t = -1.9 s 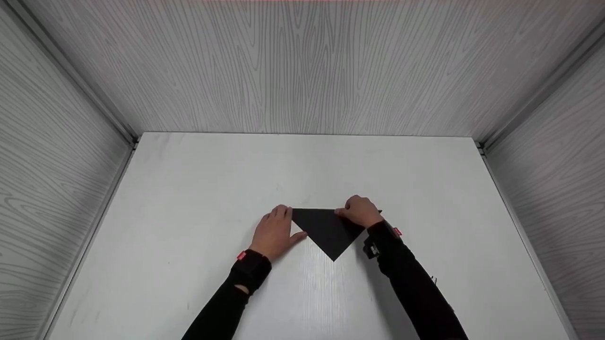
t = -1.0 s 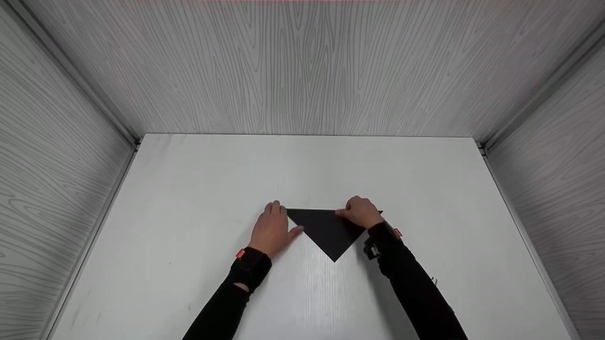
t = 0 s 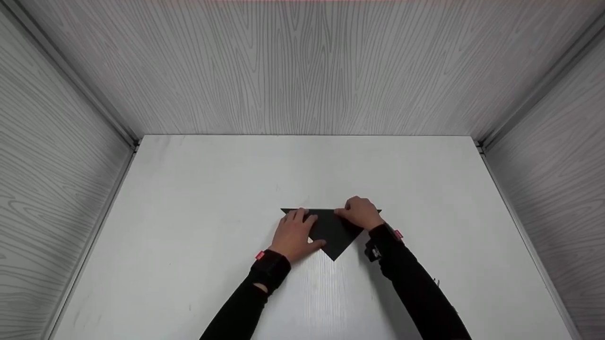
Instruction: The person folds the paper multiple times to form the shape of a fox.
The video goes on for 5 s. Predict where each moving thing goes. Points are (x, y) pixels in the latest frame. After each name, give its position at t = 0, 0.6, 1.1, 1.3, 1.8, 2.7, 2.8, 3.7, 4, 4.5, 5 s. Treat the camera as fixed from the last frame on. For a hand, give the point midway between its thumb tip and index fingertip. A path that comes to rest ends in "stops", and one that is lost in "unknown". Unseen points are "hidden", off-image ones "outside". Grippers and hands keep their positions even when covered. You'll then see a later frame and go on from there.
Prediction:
left hand: (316, 225) (316, 224) (316, 224) (316, 224) (314, 207) (323, 203) (323, 204) (323, 208) (320, 210) stops

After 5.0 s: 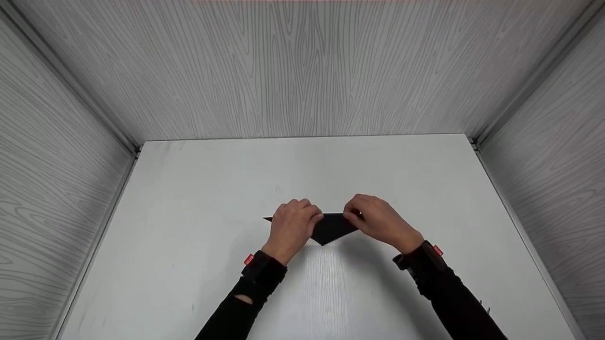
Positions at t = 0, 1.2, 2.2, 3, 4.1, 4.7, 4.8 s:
right hand: (342, 211) (354, 211) (368, 208) (336, 208) (339, 207) (342, 207) (344, 205)

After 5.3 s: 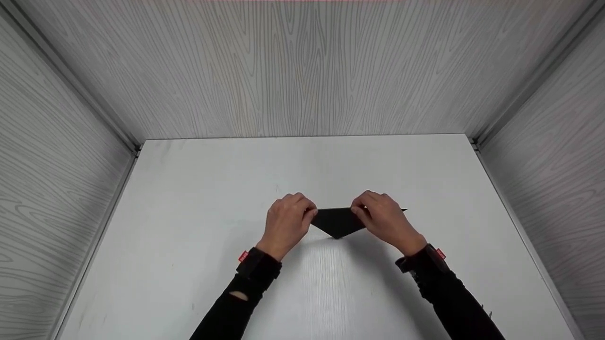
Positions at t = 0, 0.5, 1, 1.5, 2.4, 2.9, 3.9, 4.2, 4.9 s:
black origami paper: (339, 219) (348, 219) (353, 218) (350, 218) (333, 219) (330, 219) (319, 217) (320, 218) (328, 213)
left hand: (311, 207) (303, 206) (295, 205) (300, 194) (320, 206) (316, 206) (304, 204) (304, 203) (286, 199)
right hand: (349, 205) (355, 204) (361, 203) (357, 204) (334, 205) (340, 205) (359, 205) (362, 204) (374, 199)

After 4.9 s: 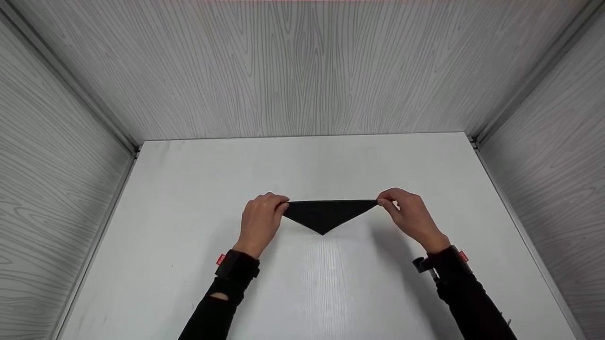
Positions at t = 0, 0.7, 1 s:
black origami paper: (327, 212) (328, 226) (325, 230)
left hand: (285, 198) (280, 207) (277, 211)

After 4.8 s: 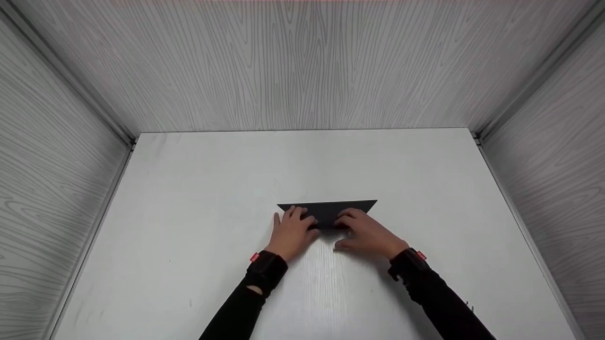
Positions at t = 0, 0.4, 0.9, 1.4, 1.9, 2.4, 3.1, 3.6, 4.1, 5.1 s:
right hand: (332, 230) (338, 221) (336, 219) (335, 219) (335, 217) (336, 216) (337, 216) (337, 216) (337, 216) (332, 226)

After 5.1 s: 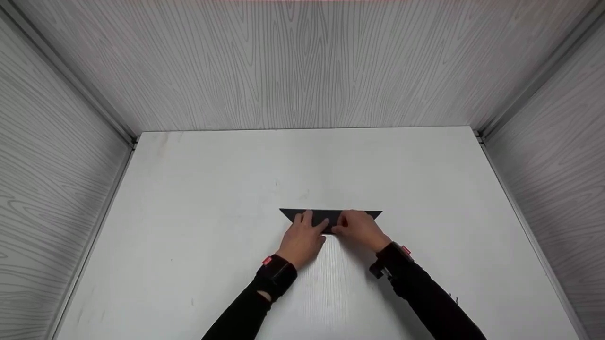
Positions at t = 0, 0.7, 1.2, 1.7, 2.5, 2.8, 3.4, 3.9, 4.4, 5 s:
right hand: (334, 225) (335, 227) (345, 231) (358, 233) (339, 230) stops

